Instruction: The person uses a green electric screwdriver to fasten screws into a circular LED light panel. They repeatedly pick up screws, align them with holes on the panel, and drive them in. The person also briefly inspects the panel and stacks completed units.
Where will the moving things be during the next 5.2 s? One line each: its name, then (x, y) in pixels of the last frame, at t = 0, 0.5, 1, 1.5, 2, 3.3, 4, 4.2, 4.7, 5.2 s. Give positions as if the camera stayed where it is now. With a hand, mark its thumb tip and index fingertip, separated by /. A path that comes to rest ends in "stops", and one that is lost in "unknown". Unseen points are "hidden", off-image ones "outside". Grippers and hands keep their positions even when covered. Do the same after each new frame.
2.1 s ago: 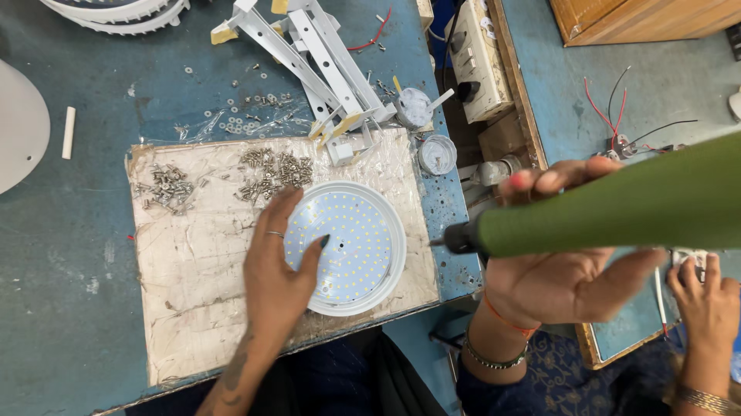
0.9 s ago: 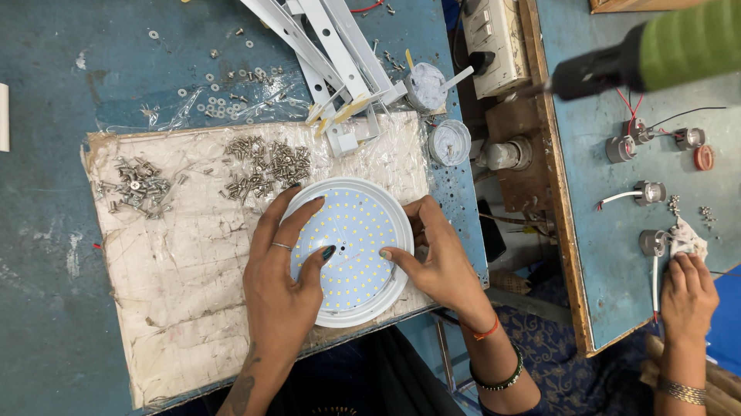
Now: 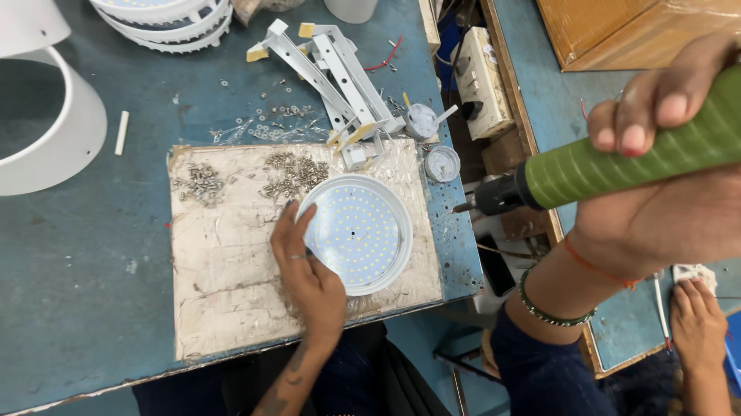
green electric screwdriver: (637, 156) (600, 207) (547, 195) (530, 194) (516, 187) (603, 223) (602, 221) (595, 218) (544, 206) (550, 204)
small silver screw: hidden hidden hidden hidden hidden (401, 242) (398, 245) (402, 244) (396, 225) (394, 221)
left hand: (311, 260)/(312, 206) (394, 293)/(383, 233) (378, 292)/(381, 236) (378, 291)/(380, 233) (377, 289)/(380, 233) (397, 248)/(398, 240) (398, 252)/(399, 244) (402, 257)/(396, 229) (396, 285)/(381, 236) (393, 283)/(382, 236)
right hand: outside/(678, 84) (670, 253)/(540, 197) (575, 237)/(486, 183) (550, 229)/(471, 184) (530, 219)/(459, 183) (675, 271)/(543, 209) (654, 270)/(533, 215) (635, 263)/(529, 206) (562, 241)/(490, 195) (566, 239)/(490, 193)

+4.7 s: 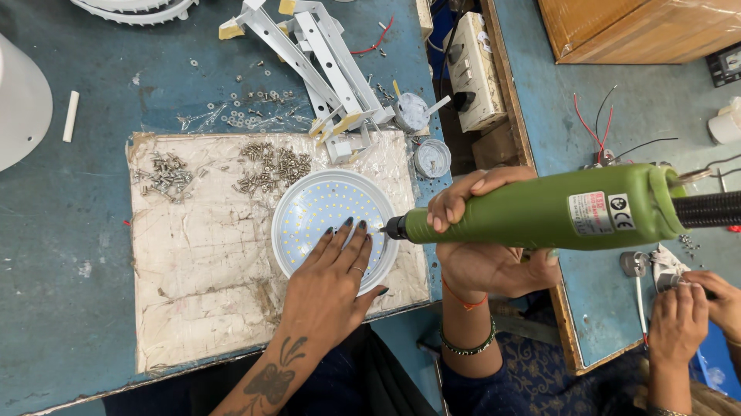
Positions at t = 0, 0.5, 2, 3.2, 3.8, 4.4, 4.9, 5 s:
green electric screwdriver: (538, 213) (544, 210) (517, 205) (600, 251) (616, 271) (599, 274) stops
left hand: (381, 290)/(366, 238) (377, 288)/(367, 238) (377, 288)/(365, 240) (238, 180)/(234, 179) (324, 254)/(337, 272) (338, 257)/(340, 292) (345, 256)/(348, 293) (344, 257)/(348, 292)
right hand: (558, 253)/(482, 199) (562, 250)/(482, 198) (546, 242)/(466, 197) (649, 296)/(535, 243) (683, 321)/(553, 258) (679, 324)/(540, 258) (679, 326)/(543, 263) (679, 328)/(546, 262)

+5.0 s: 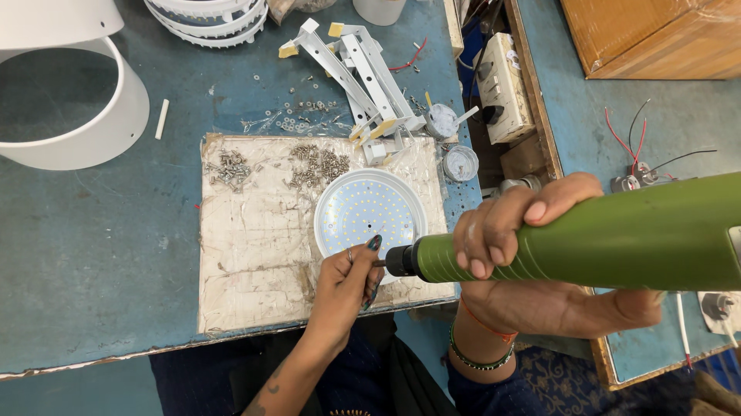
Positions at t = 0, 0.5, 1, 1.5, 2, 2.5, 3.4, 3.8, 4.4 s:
green electric screwdriver: (596, 240) (595, 241) (603, 241) (527, 245) (510, 250) (493, 261) (568, 250) (587, 255) (590, 238)
small silver screw: (375, 263) (377, 262) (393, 262) (369, 260) (361, 255) (353, 259) hidden hidden hidden
left hand: (371, 247)/(374, 279) (370, 248)/(372, 280) (339, 242)/(346, 250) (345, 287)/(355, 262) (344, 285)/(355, 263) (346, 284)/(356, 261) (321, 272)/(328, 252) (278, 195)/(282, 186) (335, 245)/(338, 229)
right hand: (673, 286)/(541, 228) (671, 291)/(538, 228) (682, 290)/(552, 230) (557, 286)/(470, 233) (529, 291)/(454, 234) (510, 300)/(439, 240) (658, 290)/(531, 243) (653, 296)/(537, 249) (654, 284)/(533, 226)

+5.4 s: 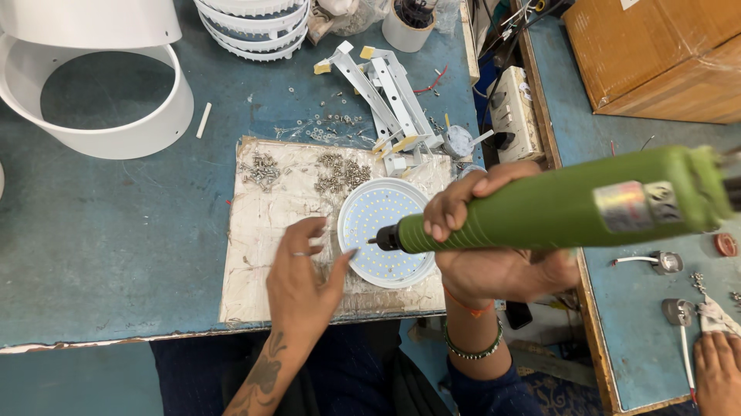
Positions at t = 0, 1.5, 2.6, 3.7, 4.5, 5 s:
green electric screwdriver: (556, 208) (422, 192) (595, 195) (590, 193) hidden hidden
small silver screw: hidden hidden hidden (375, 230) (392, 224) hidden
left hand: (348, 252)/(321, 219) (339, 236)/(332, 216) (296, 161)/(293, 161) (366, 234)/(366, 226) (382, 237)/(390, 224) (377, 244)/(374, 222)
right hand: (581, 251)/(483, 203) (437, 223)/(385, 182) (631, 236)/(533, 189) (628, 242)/(512, 181) unknown

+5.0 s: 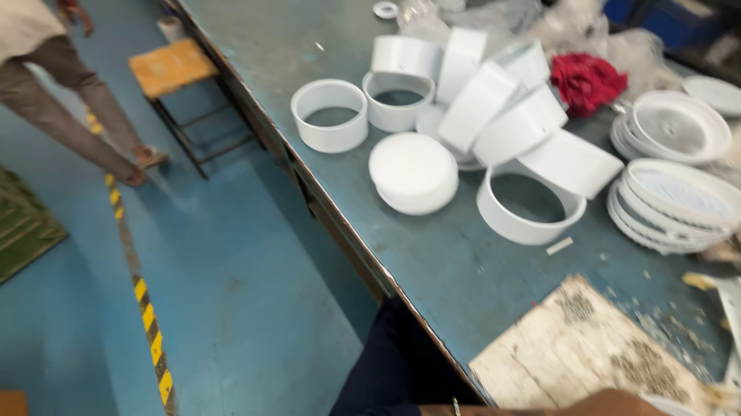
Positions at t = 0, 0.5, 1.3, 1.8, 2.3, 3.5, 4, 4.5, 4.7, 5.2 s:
small silver screw: hidden hidden outside outside outside outside outside (732, 388) (733, 393) (724, 389)
left hand: outside/(664, 410) outside/(651, 375) outside outside outside outside outside outside stops

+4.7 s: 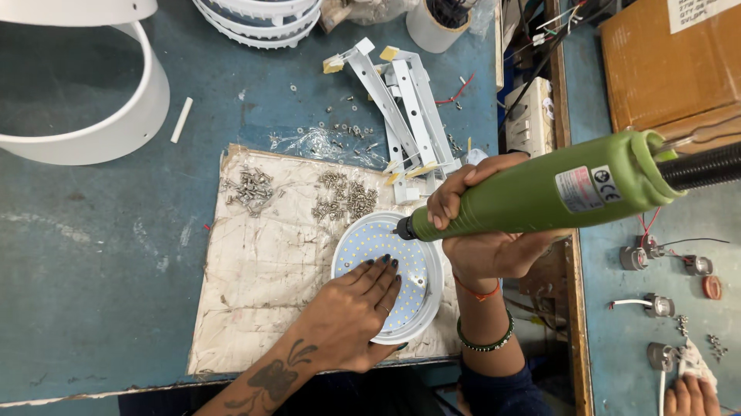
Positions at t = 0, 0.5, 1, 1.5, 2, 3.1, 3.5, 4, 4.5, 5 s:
green electric screwdriver: (542, 194) (536, 197) (548, 201) (542, 205) (541, 208) (541, 201) (533, 196) (566, 252) (590, 290) (574, 302)
round white LED panel: (387, 277) (387, 277) (387, 277) (387, 277) (387, 277) (387, 277) (387, 277) (389, 300) (381, 310) (380, 306)
small silver screw: (393, 232) (389, 227) (390, 222) (390, 225) (393, 235) (378, 225) hidden hidden hidden hidden
left hand: (390, 340)/(390, 276) (390, 339)/(389, 274) (390, 341)/(388, 273) (393, 340)/(390, 275) (396, 343)/(392, 279) (386, 350)/(384, 279) (402, 352)/(394, 290) (348, 265)/(354, 247) (351, 265)/(363, 243) (348, 266)/(360, 239)
right hand: (574, 238)/(479, 187) (573, 234)/(482, 186) (578, 239)/(488, 188) (572, 245)/(483, 195) (571, 242)/(484, 197) (569, 236)/(481, 190) (566, 231)/(482, 193) (597, 293)/(520, 226) (639, 344)/(530, 264) (637, 363)/(542, 275)

